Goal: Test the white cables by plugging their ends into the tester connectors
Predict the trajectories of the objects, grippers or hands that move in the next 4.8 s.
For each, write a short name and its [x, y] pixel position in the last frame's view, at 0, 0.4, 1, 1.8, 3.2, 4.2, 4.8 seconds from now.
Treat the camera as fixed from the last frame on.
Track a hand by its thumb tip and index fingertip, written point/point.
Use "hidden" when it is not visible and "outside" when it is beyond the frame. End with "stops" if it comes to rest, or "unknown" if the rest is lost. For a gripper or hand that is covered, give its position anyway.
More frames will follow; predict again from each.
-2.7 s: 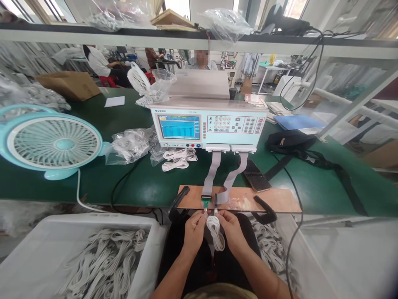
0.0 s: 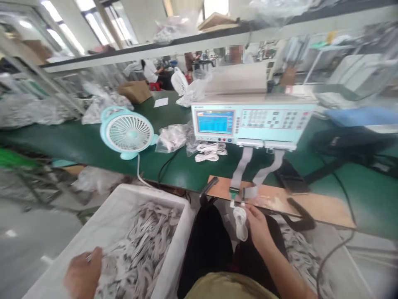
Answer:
coiled white cable: [241, 223] [242, 223] [245, 235] hidden hidden hidden hidden
coiled white cable: hidden hidden [234, 245] [249, 270] [245, 225] [239, 221] [241, 221]
coiled white cable: hidden hidden [229, 255] hidden [231, 239] [240, 234] [236, 238]
right hand: [243, 207]/[241, 208] [246, 205]/[244, 211] [248, 216]/[251, 225] [254, 259]/[248, 259] [245, 207]/[244, 213] [245, 207]/[241, 207] [245, 205]/[242, 209]

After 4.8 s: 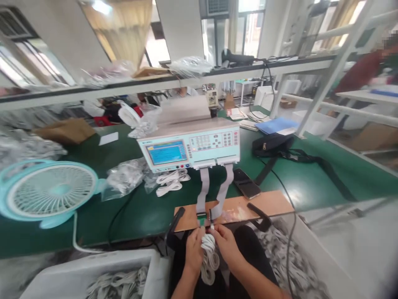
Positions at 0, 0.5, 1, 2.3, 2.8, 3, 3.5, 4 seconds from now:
coiled white cable: [208, 271] [211, 273] [216, 282] [226, 268] [220, 266] [216, 250] [214, 247] [214, 247]
left hand: [205, 227]/[207, 236] [206, 229]/[209, 237] [206, 234]/[210, 246] [220, 259]/[220, 259] [214, 246]/[214, 249] [208, 239]/[208, 240] [207, 236]/[210, 241] [207, 234]/[210, 244]
right hand: [209, 228]/[209, 234] [209, 228]/[211, 235] [259, 246]/[262, 247] [232, 273]/[225, 250] [221, 246]/[221, 252] [216, 234]/[216, 240] [211, 231]/[209, 235] [210, 231]/[209, 235]

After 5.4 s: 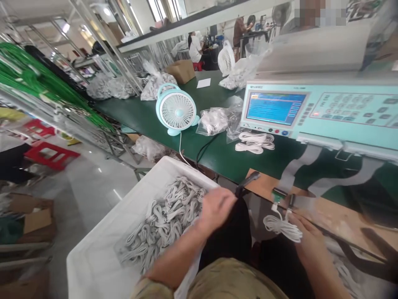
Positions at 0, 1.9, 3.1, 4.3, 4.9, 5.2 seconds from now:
coiled white cable: hidden [269, 230] [277, 243] [287, 238] [290, 236] [283, 229]
coiled white cable: hidden [253, 234] hidden [265, 248] [257, 234] [262, 235]
left hand: [230, 195]/[233, 195] [285, 207]/[281, 214] unknown
right hand: [288, 215]/[287, 212] [294, 215]/[291, 220] [289, 252]/[281, 247] [293, 224]/[291, 229] [294, 216]/[292, 223] [295, 214]/[292, 222]

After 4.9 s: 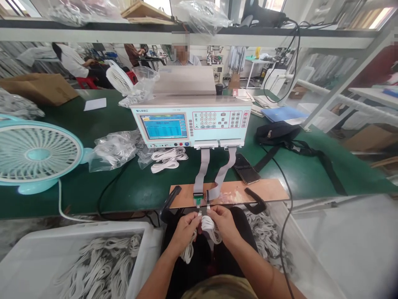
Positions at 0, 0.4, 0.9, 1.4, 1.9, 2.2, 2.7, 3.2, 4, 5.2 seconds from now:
coiled white cable: [188, 250] [193, 246] [197, 244] [203, 244] [208, 243] [208, 243] [205, 247] [211, 248] [221, 250] [207, 243]
left hand: [201, 216]/[201, 226] [199, 213]/[201, 221] [200, 213]/[203, 216] [200, 213]/[203, 210] [201, 213]/[203, 210] [200, 213]/[203, 210] [201, 210]/[204, 215] unknown
right hand: [208, 210]/[210, 216] [207, 209]/[209, 216] [208, 209]/[210, 217] [207, 209]/[206, 214] [207, 209]/[205, 212] [208, 209]/[205, 212] [207, 209]/[205, 213] [206, 211]/[207, 217] [221, 237]/[217, 242] [208, 231]/[209, 235]

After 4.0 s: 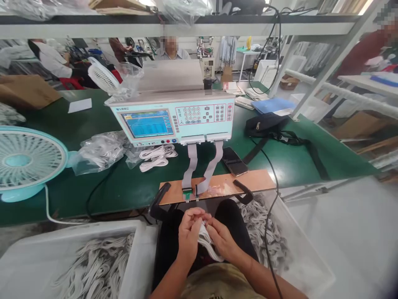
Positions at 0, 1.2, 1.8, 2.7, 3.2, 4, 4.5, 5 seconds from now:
coiled white cable: [207, 240] [194, 234] [199, 220] [194, 218] [195, 218] [193, 218] stops
left hand: [202, 218]/[201, 213] [195, 212]/[196, 214] [193, 210]/[195, 212] [187, 205]/[189, 213] [186, 205]/[190, 211] [97, 264]/[95, 260] [110, 268]/[105, 266] [140, 233]/[147, 229]
right hand: [208, 228]/[204, 233] [195, 223]/[196, 227] [197, 205]/[196, 209] [195, 204]/[194, 207] [194, 204]/[193, 206] [193, 206]/[194, 202] [191, 204]/[191, 203] [192, 203]/[192, 206]

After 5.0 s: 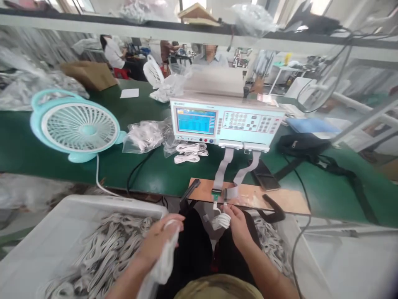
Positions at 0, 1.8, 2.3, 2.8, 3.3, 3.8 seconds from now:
coiled white cable: [168, 248] hidden hidden [242, 256] [225, 224] [227, 222]
coiled white cable: [160, 267] hidden hidden hidden [218, 247] [210, 241]
right hand: [225, 206]/[222, 209] [259, 253]/[245, 235] unknown

